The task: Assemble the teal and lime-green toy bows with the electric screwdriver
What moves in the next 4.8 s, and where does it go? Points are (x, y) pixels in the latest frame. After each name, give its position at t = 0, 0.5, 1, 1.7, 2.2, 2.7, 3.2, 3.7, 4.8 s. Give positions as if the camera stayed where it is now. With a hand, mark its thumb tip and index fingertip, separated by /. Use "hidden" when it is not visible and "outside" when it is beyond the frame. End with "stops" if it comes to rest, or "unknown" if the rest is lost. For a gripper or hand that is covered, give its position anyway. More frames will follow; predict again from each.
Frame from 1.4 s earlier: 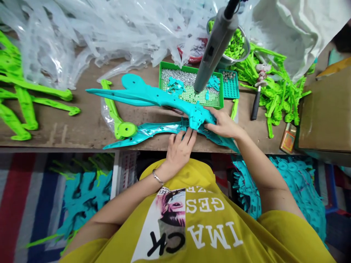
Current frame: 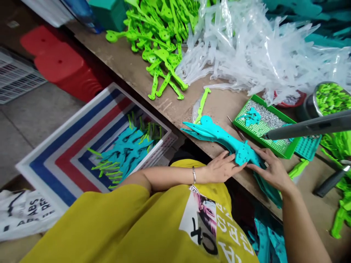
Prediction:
teal toy bow cover shell: (236, 147) (235, 147) (233, 148) (234, 149) (234, 148) (237, 143) (235, 140) stops
teal bow base with lime-green limbs: (229, 150) (230, 150) (231, 150) (231, 150) (231, 149) (232, 145) (231, 140) stops
left hand: (232, 170)/(246, 165) (231, 172)/(241, 169) (210, 125)/(215, 119) (235, 141)/(225, 136) (238, 139)/(223, 138) (255, 159)/(244, 156) (276, 175)/(260, 171) stops
right hand: (248, 164)/(249, 147) (247, 163)/(248, 147) (248, 163)/(251, 144) (246, 163)/(253, 144) (257, 150)/(250, 156) (252, 146)/(247, 149) (259, 149)/(255, 157) (273, 160)/(266, 166) (275, 185)/(260, 191)

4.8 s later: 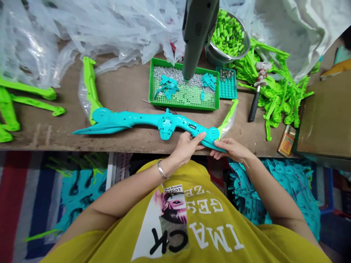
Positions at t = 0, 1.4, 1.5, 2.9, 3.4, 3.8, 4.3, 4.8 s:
teal toy bow cover shell: (163, 122) (167, 125) (164, 125) (179, 123) (177, 131) (183, 134) (183, 132) (185, 127)
teal bow base with lime-green limbs: (160, 125) (163, 127) (160, 128) (181, 126) (179, 133) (185, 135) (185, 134) (187, 129)
left hand: (208, 132)/(204, 135) (207, 143)/(200, 146) (208, 143)/(201, 146) (177, 164)/(176, 171) (118, 140)/(124, 137) (125, 150)/(130, 140) (132, 152)/(128, 137) (130, 143)/(136, 147)
right hand: (213, 142)/(211, 151) (222, 151)/(221, 146) (217, 157)/(214, 160) (125, 118)/(142, 120) (136, 126)/(151, 128) (147, 127)/(160, 136) (144, 126)/(159, 137) (145, 117)/(159, 126)

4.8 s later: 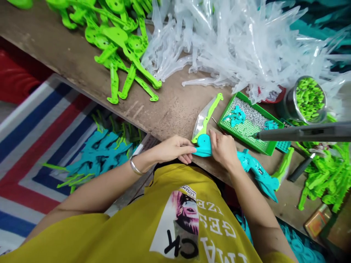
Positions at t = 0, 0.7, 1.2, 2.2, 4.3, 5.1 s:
teal toy bow cover shell: (242, 159) (240, 154) (242, 154) (242, 154) (250, 160) (225, 144)
teal bow base with lime-green limbs: (242, 161) (237, 155) (239, 155) (239, 155) (252, 164) (231, 147)
grey electric screwdriver: (310, 134) (306, 111) (345, 118) (331, 137) hidden (314, 140)
left hand: (199, 152)/(194, 154) (199, 142)/(195, 143) (241, 130)/(243, 120) (252, 102)/(259, 104) (189, 138)/(190, 139) (185, 138)/(180, 131)
right hand: (209, 132)/(211, 141) (266, 120)/(294, 116) (292, 122)/(304, 104) (286, 124)/(294, 120) unknown

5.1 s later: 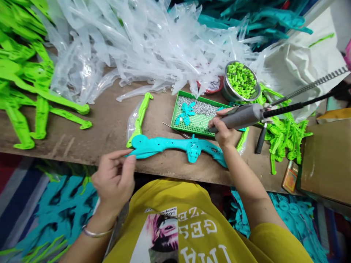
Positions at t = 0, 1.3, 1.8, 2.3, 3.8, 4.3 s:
teal toy bow cover shell: (188, 145) (186, 145) (189, 145) (189, 153) (187, 146) (188, 146)
teal bow base with lime-green limbs: (185, 148) (191, 148) (200, 150) (204, 156) (195, 147) (194, 147)
grey electric screwdriver: (240, 118) (280, 173) (311, 161) (307, 156) (268, 123) (258, 120)
left hand: (133, 157)/(128, 151) (225, 164)/(236, 154) (217, 123)/(218, 124) (215, 144)/(215, 149) (214, 157)/(216, 151) (212, 160)/(217, 152)
right hand: (214, 118)/(218, 115) (247, 167)/(253, 165) (267, 159)/(272, 149) (262, 155)/(268, 146) (239, 126)/(240, 120) (232, 120)/(235, 115)

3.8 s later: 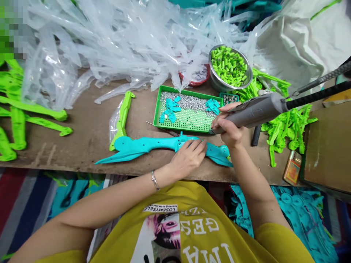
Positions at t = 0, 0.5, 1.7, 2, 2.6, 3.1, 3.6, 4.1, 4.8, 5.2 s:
grey electric screwdriver: (252, 113) (244, 110) (247, 136) (244, 126) (240, 111) (237, 110) (274, 134) (261, 120) (249, 108) (248, 108)
left hand: (203, 154)/(206, 148) (202, 157)/(207, 149) (205, 163)/(211, 152) (206, 163)/(211, 152) (205, 163)/(210, 154) (205, 163)/(210, 155) (205, 162)/(208, 155) (205, 162)/(208, 155) (203, 162)/(214, 155) (203, 162)/(214, 154)
right hand: (220, 119)/(223, 111) (214, 113)/(219, 106) (210, 140)/(215, 132) unknown

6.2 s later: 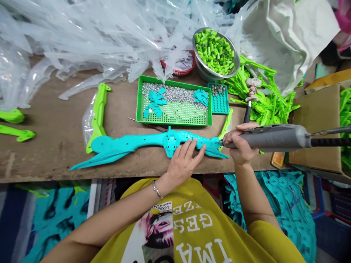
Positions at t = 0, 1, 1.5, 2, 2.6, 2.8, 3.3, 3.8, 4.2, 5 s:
grey electric screwdriver: (270, 138) (228, 99) (235, 97) (224, 123) (213, 100) (208, 98) (212, 102) (204, 109) (196, 115) (201, 117)
left hand: (195, 157)/(206, 147) (177, 158)/(169, 139) (173, 157)/(165, 139) (173, 157)/(165, 139) (173, 158)/(165, 139) (173, 158)/(166, 140) (173, 158)/(166, 140) (173, 158)/(166, 140) (163, 140)/(167, 136) (168, 140)/(168, 138)
right hand: (234, 135)/(238, 131) (200, 100)/(205, 96) (201, 102)/(208, 95) (187, 132)/(193, 124) (180, 103)/(187, 95) (176, 104)/(185, 97) (171, 114)/(178, 102) unknown

